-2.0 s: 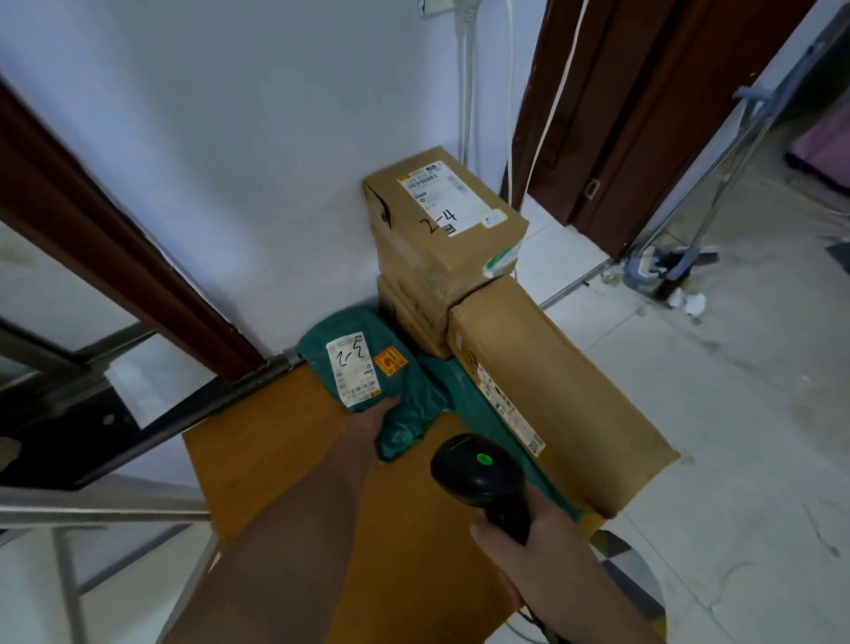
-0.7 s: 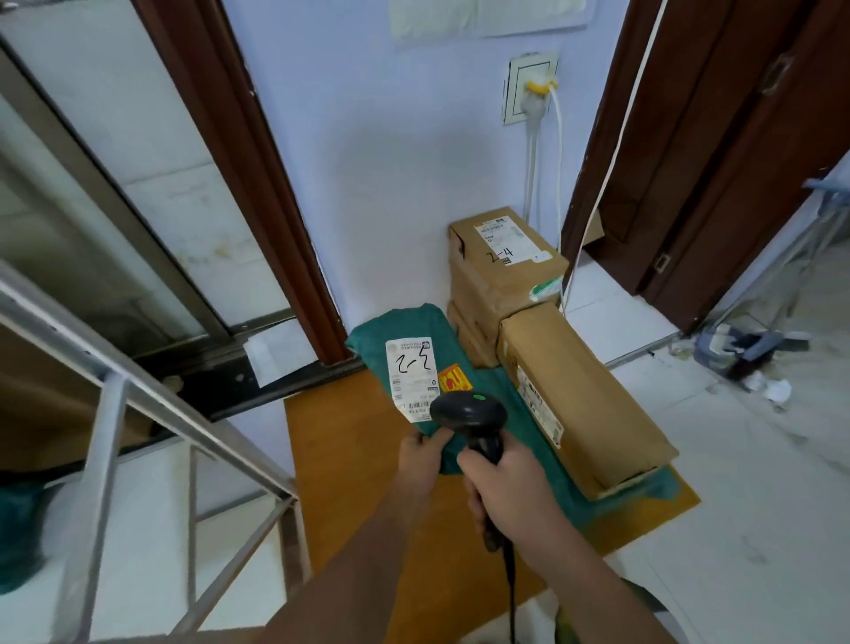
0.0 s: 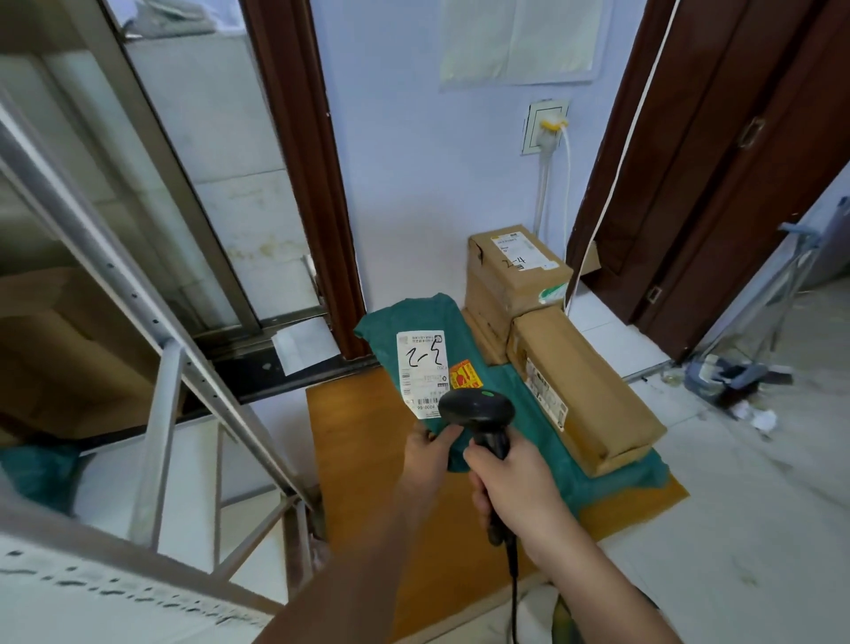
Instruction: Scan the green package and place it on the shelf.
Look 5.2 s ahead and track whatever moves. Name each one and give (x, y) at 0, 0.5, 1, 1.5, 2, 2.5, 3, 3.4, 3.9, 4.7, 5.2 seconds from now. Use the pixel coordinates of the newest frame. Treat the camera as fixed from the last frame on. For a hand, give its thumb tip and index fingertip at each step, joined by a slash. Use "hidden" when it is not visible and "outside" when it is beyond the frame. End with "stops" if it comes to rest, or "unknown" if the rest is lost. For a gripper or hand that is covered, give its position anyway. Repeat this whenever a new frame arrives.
black barcode scanner: (482, 417) (465, 497) outside outside hidden hidden outside outside outside outside outside
small green package with yellow sticker: (429, 369) (427, 397) (429, 462) outside outside outside outside outside (70, 541) (116, 493) (45, 506)
left hand: (458, 433)/(454, 427) (451, 485)/(453, 487) (495, 580)/(487, 561) outside outside outside outside outside outside (45, 525)/(47, 530) outside
right hand: (470, 453)/(472, 454) (448, 544)/(453, 558) outside outside unknown

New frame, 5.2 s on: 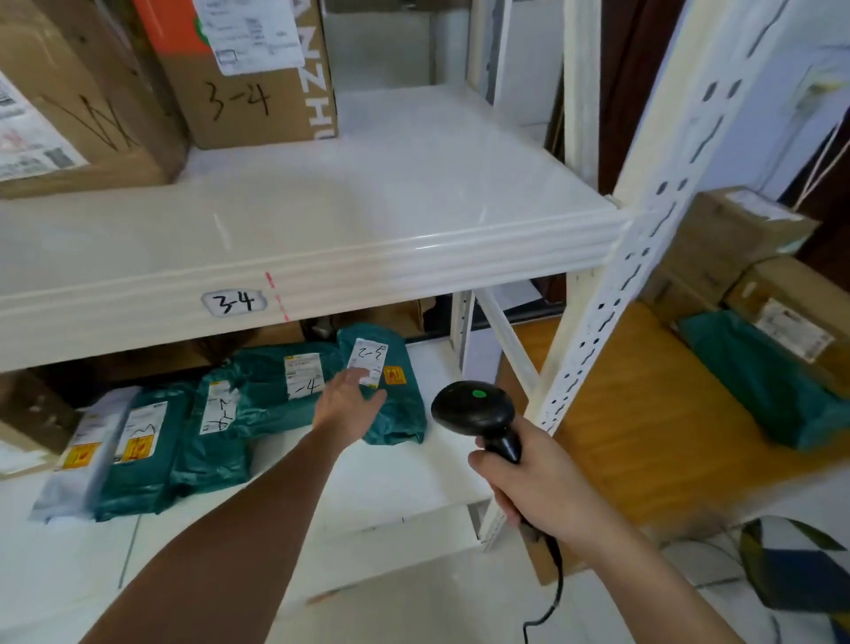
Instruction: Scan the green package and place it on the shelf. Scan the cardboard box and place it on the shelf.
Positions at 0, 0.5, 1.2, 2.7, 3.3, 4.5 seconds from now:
black barcode scanner: (481, 416) (624, 554) outside outside outside outside
long cardboard box marked 4-4: (801, 315) (801, 315) (801, 315) (774, 333) (787, 334) (779, 337)
left hand: (383, 390)/(366, 373) (484, 442)/(464, 401) outside/(815, 490) outside/(824, 354) outside/(847, 362) outside/(816, 332)
right hand: (475, 455)/(477, 446) (596, 616)/(594, 592) outside outside outside outside

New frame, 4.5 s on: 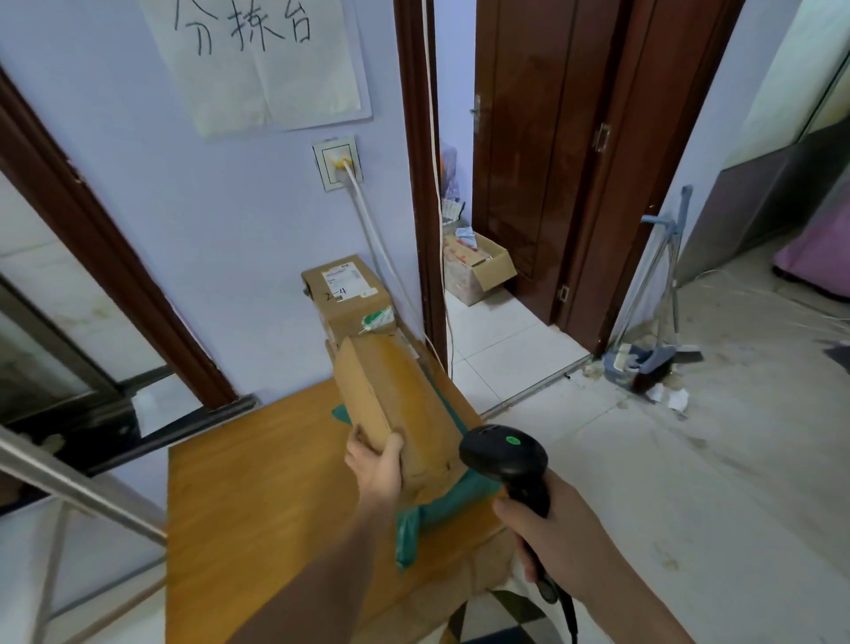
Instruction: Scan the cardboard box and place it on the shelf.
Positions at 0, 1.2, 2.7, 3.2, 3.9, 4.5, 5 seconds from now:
black barcode scanner: (510, 462) (503, 447) (473, 448) (434, 428) (384, 470) (315, 559) outside
long cardboard box marked 4-4: (397, 414) (426, 414) (401, 438) (401, 448) (363, 472) (305, 539) outside
left hand: (401, 429)/(359, 430) (415, 393)/(387, 398) (388, 445)/(356, 430) (396, 485)/(368, 427) (358, 515)/(333, 451) (307, 588)/(263, 517) outside
right hand: (491, 503)/(496, 489) (483, 483)/(490, 469) (457, 485)/(464, 485) (420, 469)/(425, 480) (370, 514)/(372, 532) (296, 620)/(306, 632) outside

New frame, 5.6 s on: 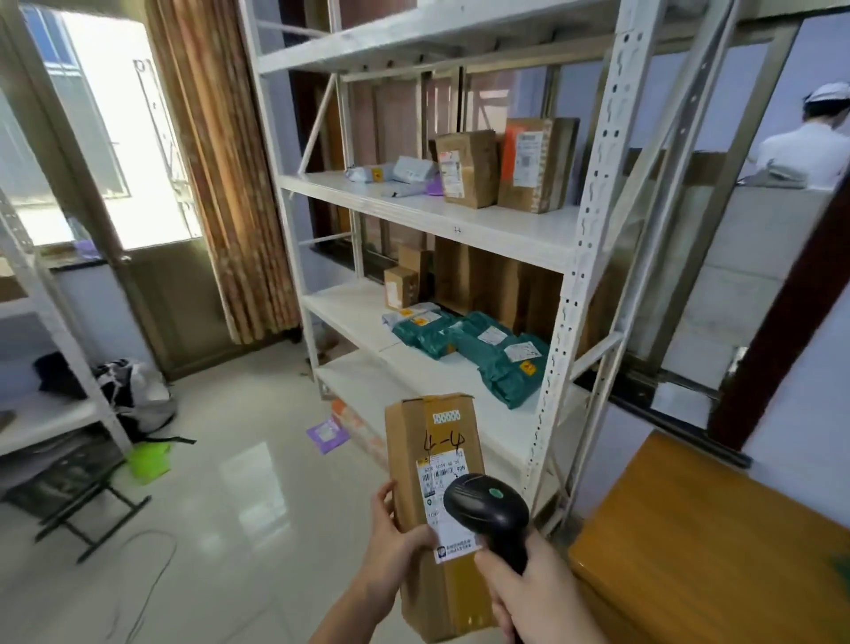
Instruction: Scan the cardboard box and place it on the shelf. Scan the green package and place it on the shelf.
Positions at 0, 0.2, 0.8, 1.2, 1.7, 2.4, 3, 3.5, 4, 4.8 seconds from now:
black barcode scanner: (491, 513) (414, 448) (325, 357) (315, 310) (299, 280) (350, 263) (348, 269) (348, 271) (342, 271) (330, 283)
long cardboard box marked 4-4: (442, 511) (360, 464) (286, 369) (287, 325) (274, 278) (328, 252) (341, 241) (351, 244) (353, 248) (321, 229)
left hand: (446, 544)/(404, 486) (374, 498)/(343, 453) (307, 400)/(279, 389) (299, 359)/(273, 349) (292, 315)/(275, 308) (340, 297)/(338, 281) (354, 291)/(366, 279) (365, 294)/(381, 280) (363, 297)/(370, 288) (376, 318)/(399, 310)
right hand: (472, 555)/(477, 532) (399, 489)/(403, 475) (314, 379)/(314, 376) (309, 326)/(308, 321) (291, 289)/(294, 286) (341, 271)/(342, 272) (338, 274)/(339, 273) (337, 276)/(338, 276) (330, 275)/(331, 275) (319, 288)/(322, 287)

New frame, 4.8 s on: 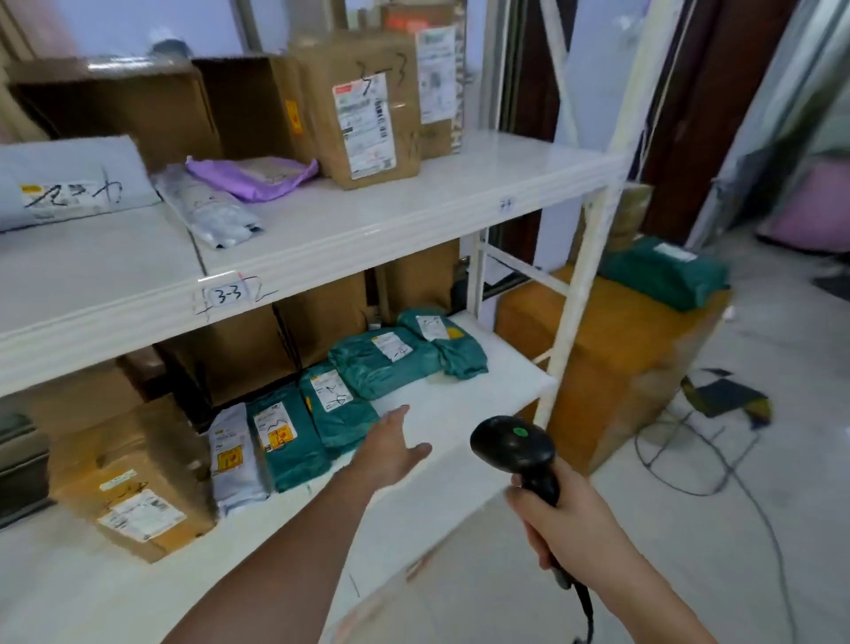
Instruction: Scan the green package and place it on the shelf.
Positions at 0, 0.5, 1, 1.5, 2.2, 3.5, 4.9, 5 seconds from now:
black barcode scanner: (519, 451) outside (835, 324) (846, 269) (773, 226) (720, 218) stops
large green package: (664, 271) (664, 271) (664, 271) (664, 271) (664, 271) (689, 277) (684, 267) (681, 263)
left hand: (428, 446)/(402, 409) (666, 391)/(639, 358) (697, 323)/(675, 309) (751, 301)/(730, 294) (697, 257)/(678, 267) (721, 256)/(664, 279) (664, 244)/(670, 248) (664, 237)/(664, 246)
right hand: (508, 492)/(509, 483) (839, 478)/(842, 477) (814, 348)/(816, 343) (832, 287)/(837, 279) (765, 237)/(764, 229) (725, 227)/(728, 228) stops

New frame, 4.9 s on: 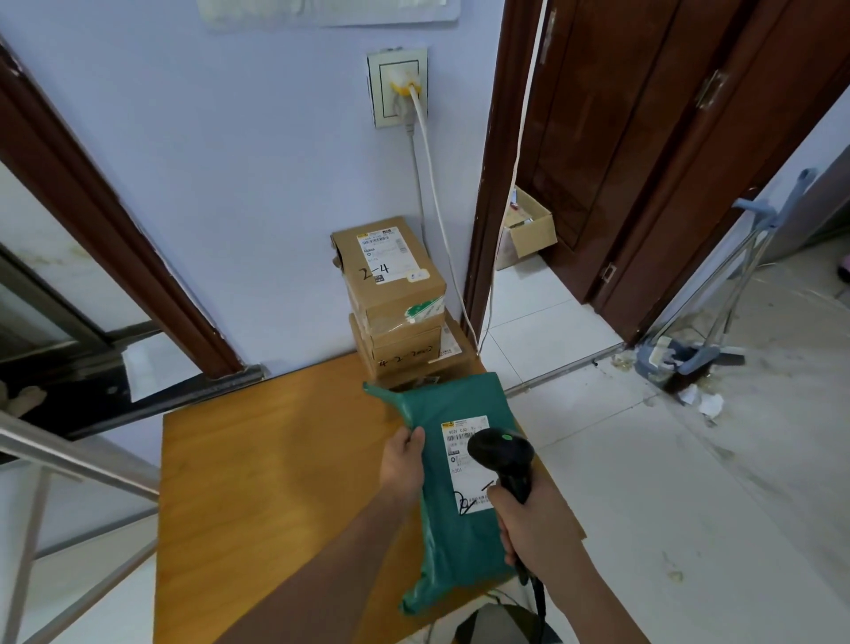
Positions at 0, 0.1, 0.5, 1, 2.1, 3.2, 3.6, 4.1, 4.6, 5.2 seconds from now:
black barcode scanner: (505, 455) (497, 455) (495, 464) (499, 479) outside hidden hidden hidden hidden hidden
large green package: (460, 481) (453, 472) (455, 476) (455, 484) (243, 641) outside hidden hidden hidden hidden
left hand: (420, 427)/(431, 438) (415, 416)/(424, 429) (415, 429)/(420, 441) (413, 438)/(417, 447) (126, 606)/(155, 622) unknown
right hand: (491, 491)/(496, 488) (482, 492)/(491, 495) (480, 505)/(487, 513) (482, 523)/(487, 518) outside unknown

